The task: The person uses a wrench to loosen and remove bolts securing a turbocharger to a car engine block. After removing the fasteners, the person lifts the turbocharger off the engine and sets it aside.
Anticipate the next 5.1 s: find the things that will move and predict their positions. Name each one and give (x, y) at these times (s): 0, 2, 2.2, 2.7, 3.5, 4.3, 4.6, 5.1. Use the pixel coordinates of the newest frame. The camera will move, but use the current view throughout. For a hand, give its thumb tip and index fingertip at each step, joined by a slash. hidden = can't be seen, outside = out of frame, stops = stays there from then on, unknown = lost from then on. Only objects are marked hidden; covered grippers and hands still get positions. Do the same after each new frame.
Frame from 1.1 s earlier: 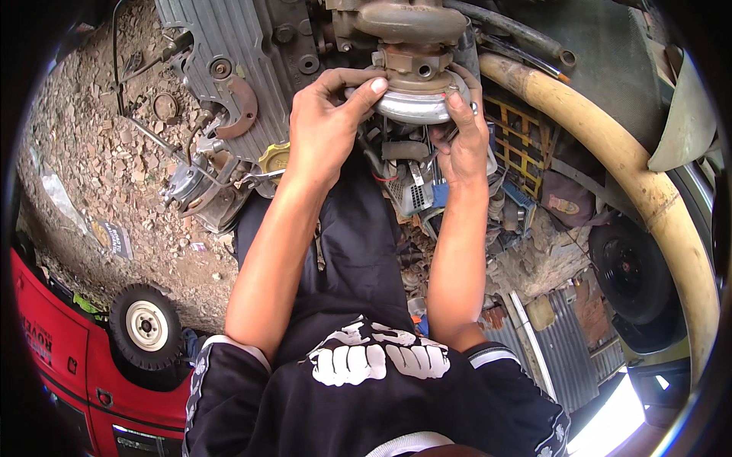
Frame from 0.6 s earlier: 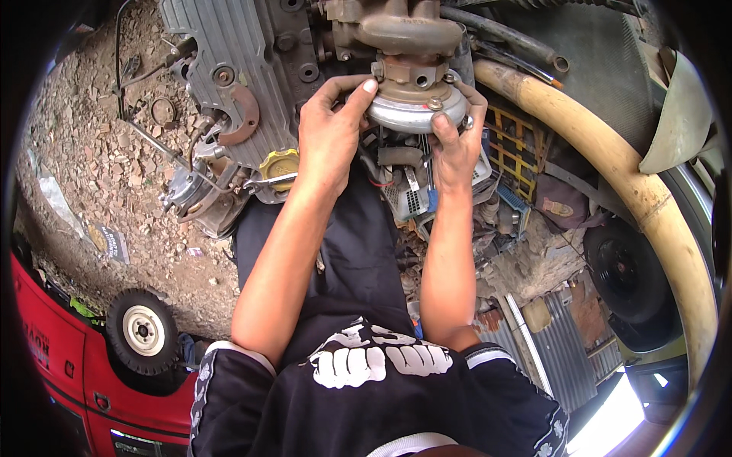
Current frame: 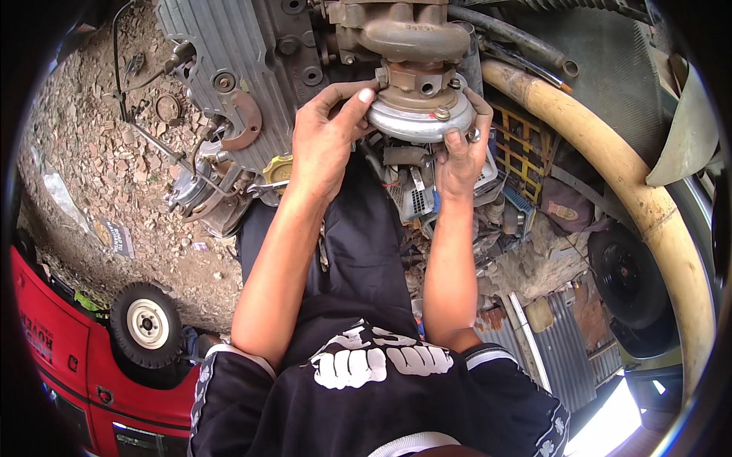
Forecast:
silver turbo compressor housing: (419, 123) (422, 125) (420, 125) (428, 122) (430, 122) stops
small silver combination wrench: (472, 135) (497, 128) (494, 128) (494, 124) (497, 119) (499, 115) (503, 111) (495, 111)
left hand: (374, 88)/(375, 90) (389, 103)/(384, 99) (392, 104)/(384, 96) (399, 96)/(387, 97) (400, 100)/(382, 96) (411, 99)/(385, 95) (409, 101)/(384, 99) (410, 95)/(383, 95)
right hand: (455, 130)/(466, 88) (454, 99)/(455, 94) (451, 99)/(451, 93) (462, 95)/(452, 92) (462, 90)/(454, 89) (470, 88)/(455, 86) stops

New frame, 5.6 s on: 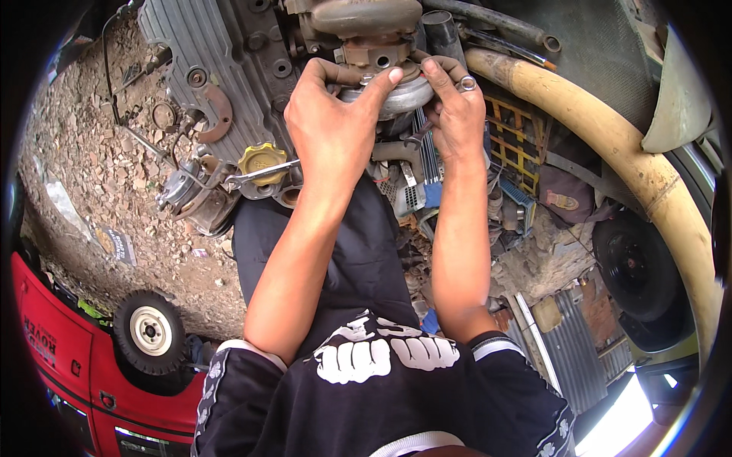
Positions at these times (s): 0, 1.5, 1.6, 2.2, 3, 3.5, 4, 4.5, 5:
small silver combination wrench: (467, 83) (456, 75) (460, 75) (459, 71) (459, 72) (456, 72) (465, 70) (462, 67) (460, 63)
left hand: (386, 73)/(352, 74) (396, 82)/(362, 68) (393, 91)/(367, 72) (399, 79)/(365, 67) (391, 71)/(370, 65) stops

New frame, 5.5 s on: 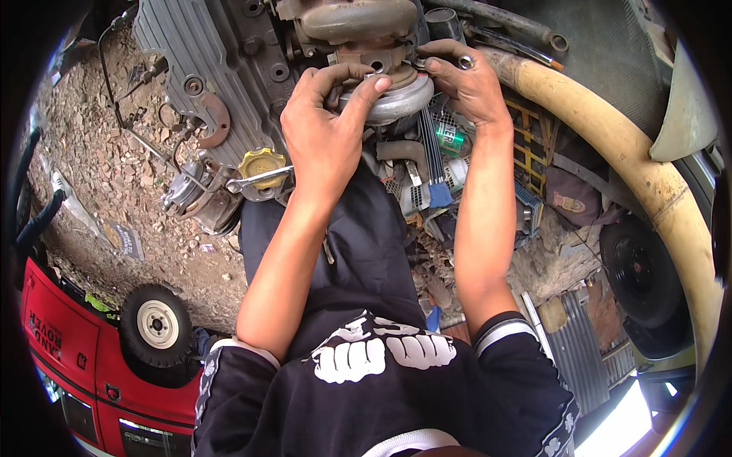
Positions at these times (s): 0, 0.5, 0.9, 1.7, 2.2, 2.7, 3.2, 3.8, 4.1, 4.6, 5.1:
silver turbo compressor housing: (399, 102) (401, 102) (401, 102) (396, 98) (386, 100) (378, 88) (378, 88) (378, 88) (378, 88) (387, 87) (394, 93)
small silver combination wrench: (465, 62) (468, 62) (469, 60) (458, 59) (450, 94) (319, 247) (214, 202) (226, 221) (233, 232) (419, 118) hidden
curved rusty clamp plate with bolts: (417, 64) (413, 63) (412, 63) (416, 52) (448, 54) (310, 189) (194, 214) (213, 227) hidden hidden hidden
left hand: (380, 81)/(360, 75) (381, 83)/(361, 73) (381, 82)/(359, 74) (374, 80)/(356, 73) (341, 81)/(330, 75) (196, 213)/(196, 200) (191, 224)/(190, 219) (225, 224)/(215, 217) (211, 230)/(206, 225) (304, 141)/(301, 99) (331, 63)/(362, 53)
right hand: (424, 65)/(416, 51) (420, 68)/(416, 58) (419, 71)/(416, 55) (425, 47)/(412, 43) (469, 51)/(452, 48) (312, 177)/(314, 167) (195, 217)/(201, 208) (212, 228)/(202, 225) (215, 221)/(211, 215) (364, 100)/(455, 70) (351, 99)/(435, 66)

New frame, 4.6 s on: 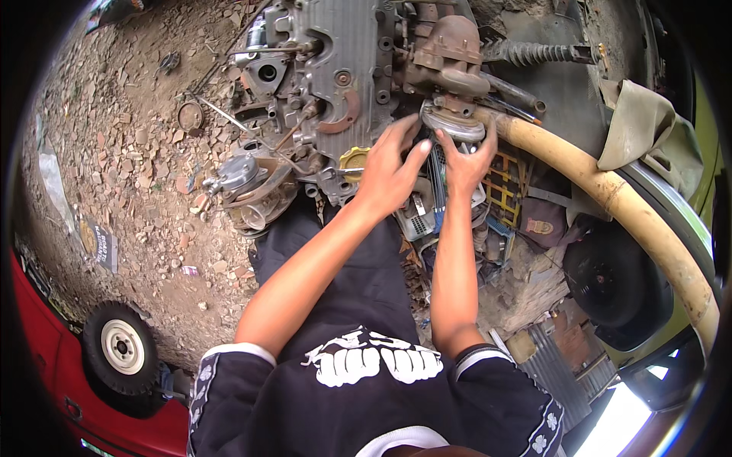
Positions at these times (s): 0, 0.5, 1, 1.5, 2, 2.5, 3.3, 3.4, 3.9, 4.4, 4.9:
silver turbo compressor housing: (453, 126) (451, 131) (448, 133) (442, 132) (435, 134) (437, 137) (444, 139) stops
small silver combination wrench: (469, 149) hidden hidden hidden hidden hidden (500, 135) stops
left hand: (424, 144)/(410, 119) (414, 102)/(425, 100) (412, 104)/(423, 106) (421, 110)/(375, 115) (423, 121)/(396, 120) (455, 143)/(425, 130) (436, 120)/(422, 124) (438, 116)/(425, 120) (440, 113)/(431, 117) stops
right hand: (438, 131)/(491, 122) (430, 129)/(479, 118) (425, 127)/(478, 119) (468, 133)/(458, 110) (477, 128)/(443, 112) (475, 123)/(451, 115) (476, 125)/(470, 126) (471, 122)/(467, 124) (467, 122)/(466, 124) (470, 121)/(466, 125) (473, 122)/(469, 126)

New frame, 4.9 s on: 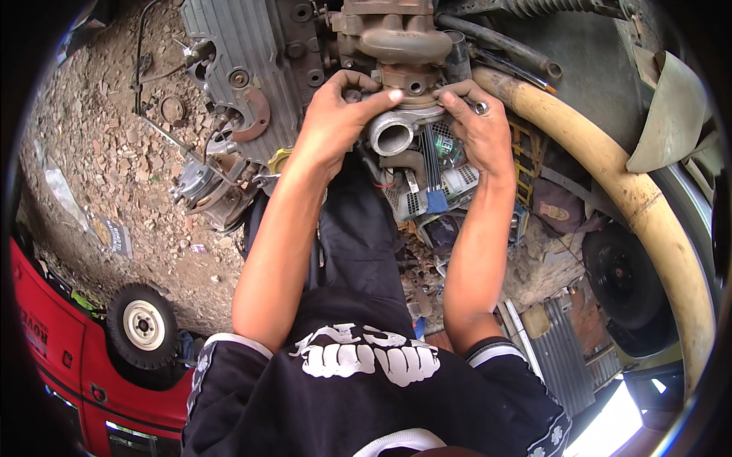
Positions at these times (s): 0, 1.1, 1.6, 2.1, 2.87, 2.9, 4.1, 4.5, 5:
silver turbo compressor housing: (403, 126) (407, 127) (414, 129) (427, 123) (414, 126) stops
small silver combination wrench: (480, 109) (474, 111) (475, 107) (480, 99) (478, 113) (476, 114) (475, 106) (472, 103) (470, 98)
left hand: (391, 96)/(383, 97) (395, 103)/(386, 98) (403, 108)/(391, 97) (420, 100)/(403, 97) (408, 102)/(394, 98) (405, 102)/(391, 99) (404, 102)/(397, 100) (412, 97)/(395, 97) (417, 97)/(396, 96)
right hand: (441, 96)/(440, 100) (445, 91)/(436, 93) (442, 89)/(442, 90) (454, 81)/(444, 84) (444, 87)/(446, 94) (443, 88)/(444, 95) (441, 88)/(436, 87) (448, 79)/(432, 79) (441, 79)/(428, 78)

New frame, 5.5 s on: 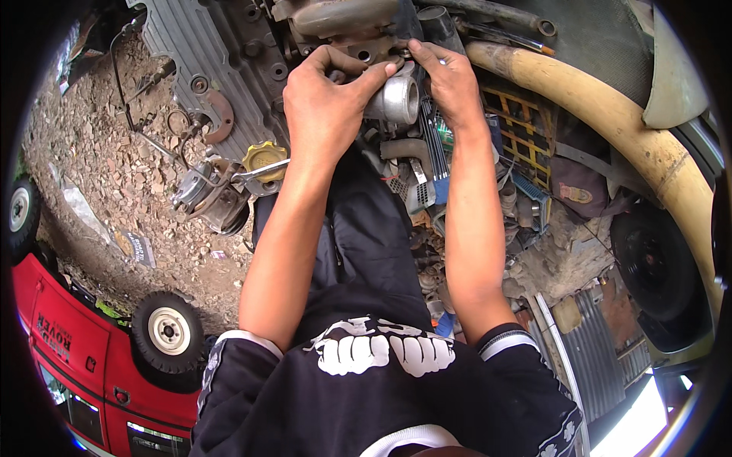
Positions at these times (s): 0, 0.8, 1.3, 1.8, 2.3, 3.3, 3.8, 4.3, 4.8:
silver turbo compressor housing: (391, 96) (387, 104) (370, 105) (395, 108) (404, 195) (311, 306) (252, 374) (240, 424) (244, 441)
small silver combination wrench: (443, 62) (427, 66) hidden hidden hidden hidden hidden hidden hidden
left hand: (385, 68)/(359, 75) (380, 74)/(355, 81) (302, 76)/(320, 75) (326, 99)/(344, 92) (363, 190)/(364, 182) (294, 298)/(295, 290) (234, 368)/(236, 361) (221, 421)/(220, 412) (267, 447)/(253, 450)
right hand: (406, 46)/(396, 52) (397, 42)/(390, 41) (397, 38)/(386, 40) (434, 70)/(423, 72) (439, 178)/(433, 174) (323, 313)/(328, 296) (262, 381)/(254, 376) (253, 432)/(246, 433) (259, 437)/(255, 442)

